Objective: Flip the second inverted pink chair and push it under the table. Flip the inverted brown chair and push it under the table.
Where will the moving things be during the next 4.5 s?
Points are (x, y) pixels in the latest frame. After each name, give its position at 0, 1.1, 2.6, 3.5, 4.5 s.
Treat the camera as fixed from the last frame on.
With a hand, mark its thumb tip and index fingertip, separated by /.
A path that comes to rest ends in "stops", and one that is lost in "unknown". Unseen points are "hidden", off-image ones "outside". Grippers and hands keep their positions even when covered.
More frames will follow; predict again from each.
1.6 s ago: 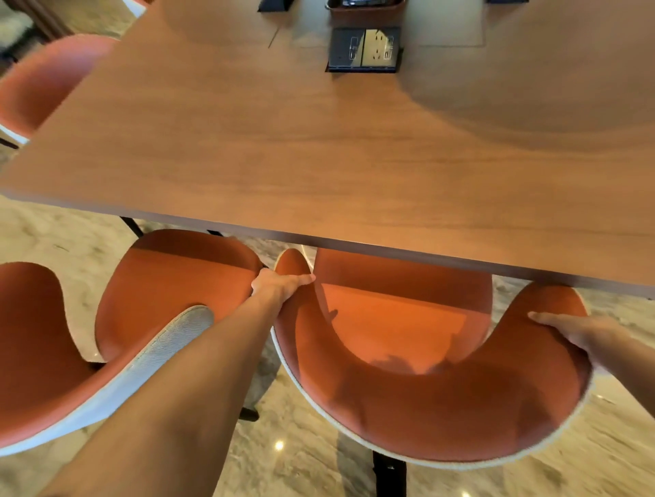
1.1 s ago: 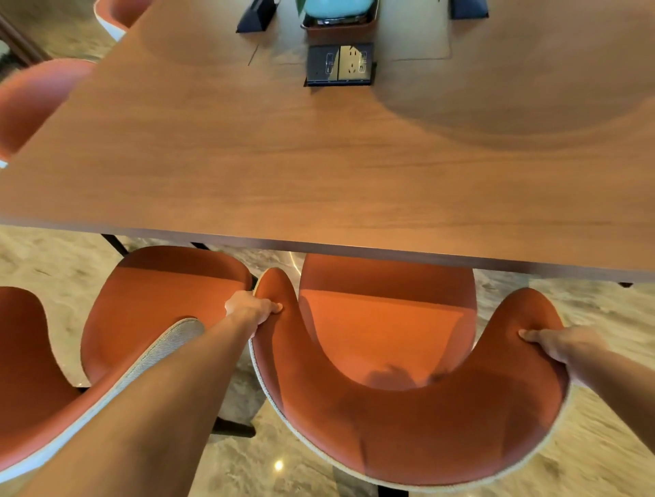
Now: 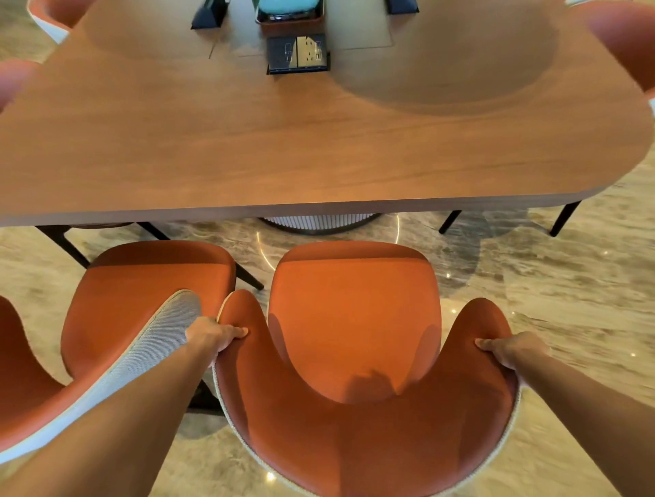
salmon-pink curved-back chair: (360, 379) (386, 415) hidden hidden hidden
left hand: (248, 332)/(222, 333) (445, 363)/(439, 327) unknown
right hand: (469, 342)/(501, 356) (514, 357)/(518, 335) unknown

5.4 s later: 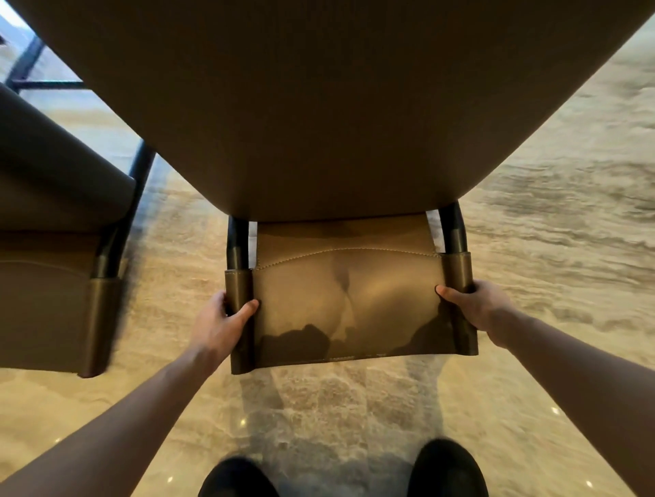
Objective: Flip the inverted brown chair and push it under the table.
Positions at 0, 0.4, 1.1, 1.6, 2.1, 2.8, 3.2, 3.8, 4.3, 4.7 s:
brown leather bar chair with black legs: (343, 164) outside hidden hidden hidden hidden hidden hidden hidden hidden
left hand: (252, 300)/(245, 294) (205, 274)/(197, 275) outside unknown
right hand: (437, 286)/(446, 291) (475, 261)/(488, 276) outside unknown

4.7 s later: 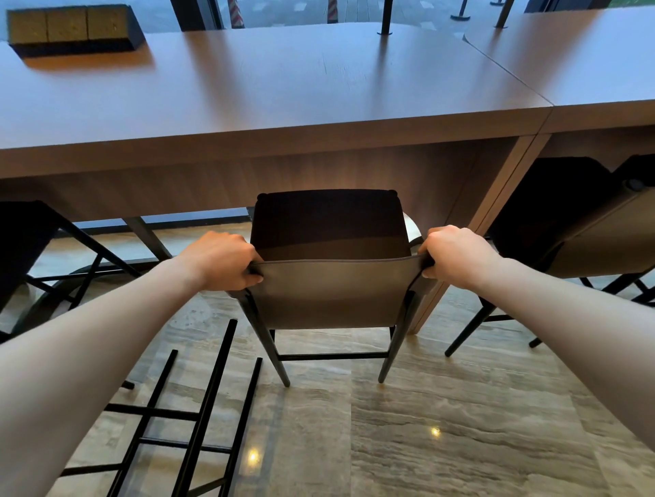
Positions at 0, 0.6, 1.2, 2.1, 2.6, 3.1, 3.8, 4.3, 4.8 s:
left hand: (261, 273)/(258, 271) (282, 280)/(268, 266) (281, 243)/(256, 268) (233, 277)/(222, 284) (230, 275)/(224, 278) (230, 276)/(224, 282) (276, 196)/(283, 194) (174, 222)/(196, 202) outside
right hand: (421, 268)/(418, 256) (422, 268)/(417, 257) (431, 276)/(427, 273) (428, 268)/(431, 283) unknown

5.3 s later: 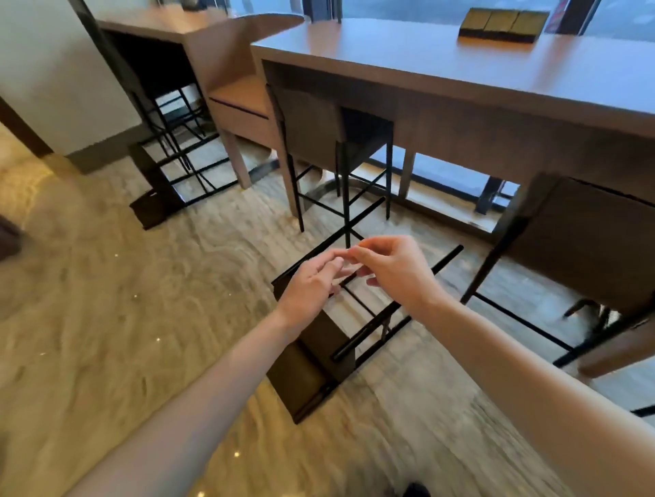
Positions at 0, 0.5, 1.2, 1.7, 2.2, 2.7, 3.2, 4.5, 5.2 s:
brown leather bar chair with black legs: (327, 333) (327, 333) (327, 333) (327, 333) (327, 333) (327, 333) (352, 347) (360, 296) (388, 240)
left hand: (333, 257)/(356, 254) (83, 306)/(107, 303) (162, 250)/(175, 250) (216, 274)/(223, 284) (217, 330)/(218, 338) (257, 339)/(258, 344) (274, 341)/(274, 341) (257, 292)/(254, 291) (276, 215)/(281, 219)
right hand: (348, 246)/(339, 253) (193, 290)/(188, 294) (235, 281)/(231, 281) (237, 322)/(246, 324) (231, 377)/(240, 380) (266, 391)/(278, 397) (305, 401)/(312, 409) (303, 358)/(305, 373) (348, 285)/(348, 288)

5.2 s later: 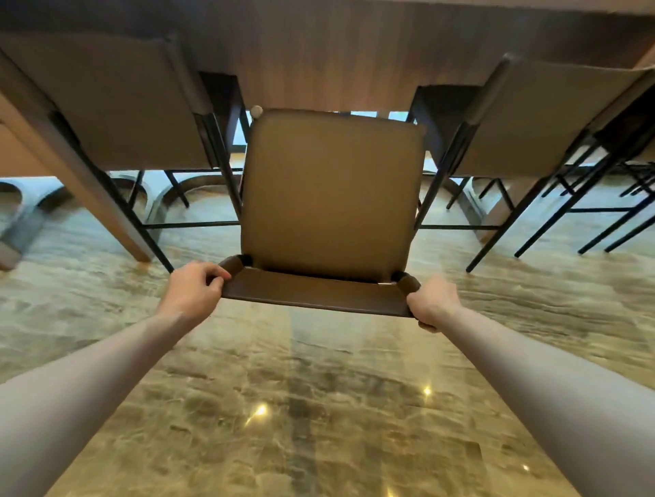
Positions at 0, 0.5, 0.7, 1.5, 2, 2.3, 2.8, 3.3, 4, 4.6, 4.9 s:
brown leather bar chair with black legs: (330, 220) (335, 164) (335, 139) (343, 86) (353, 70) (351, 70) (344, 71) (341, 72) (342, 75) (341, 77) (342, 86)
left hand: (217, 271)/(229, 273) (228, 182)/(242, 191) (239, 141)/(250, 152) (256, 70)/(266, 86) (262, 56)/(272, 73) (263, 49)/(269, 68) (264, 48)/(267, 64) (269, 47)/(270, 59) (272, 44)/(273, 57) (280, 61)/(265, 78) (280, 89)/(271, 106)
right hand: (419, 299)/(417, 302) (422, 211)/(427, 216) (424, 171)/(430, 177) (420, 110)/(424, 123) (409, 109)/(417, 109) (411, 100)/(419, 105) (414, 76)/(420, 83) (422, 64)/(424, 76) (414, 81)/(422, 90) (400, 85)/(411, 104) (397, 106)/(398, 119)

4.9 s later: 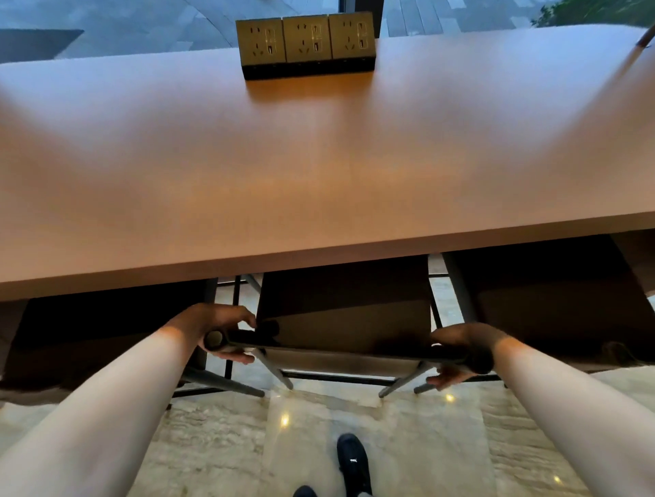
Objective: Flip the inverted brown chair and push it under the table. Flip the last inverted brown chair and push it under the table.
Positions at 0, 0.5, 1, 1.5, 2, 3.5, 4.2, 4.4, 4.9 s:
brown leather bar chair with black legs: (345, 326) (348, 321) (354, 321) (356, 325) (356, 328) outside hidden hidden hidden
left hand: (258, 336)/(247, 353) (262, 343)/(258, 348) (267, 348)/(264, 355) (271, 362)/(268, 364) (269, 352)/(261, 360) unknown
right hand: (425, 356)/(427, 365) (434, 349)/(435, 348) (437, 347)/(443, 350) (441, 357)/(447, 361) (444, 355)/(449, 360) unknown

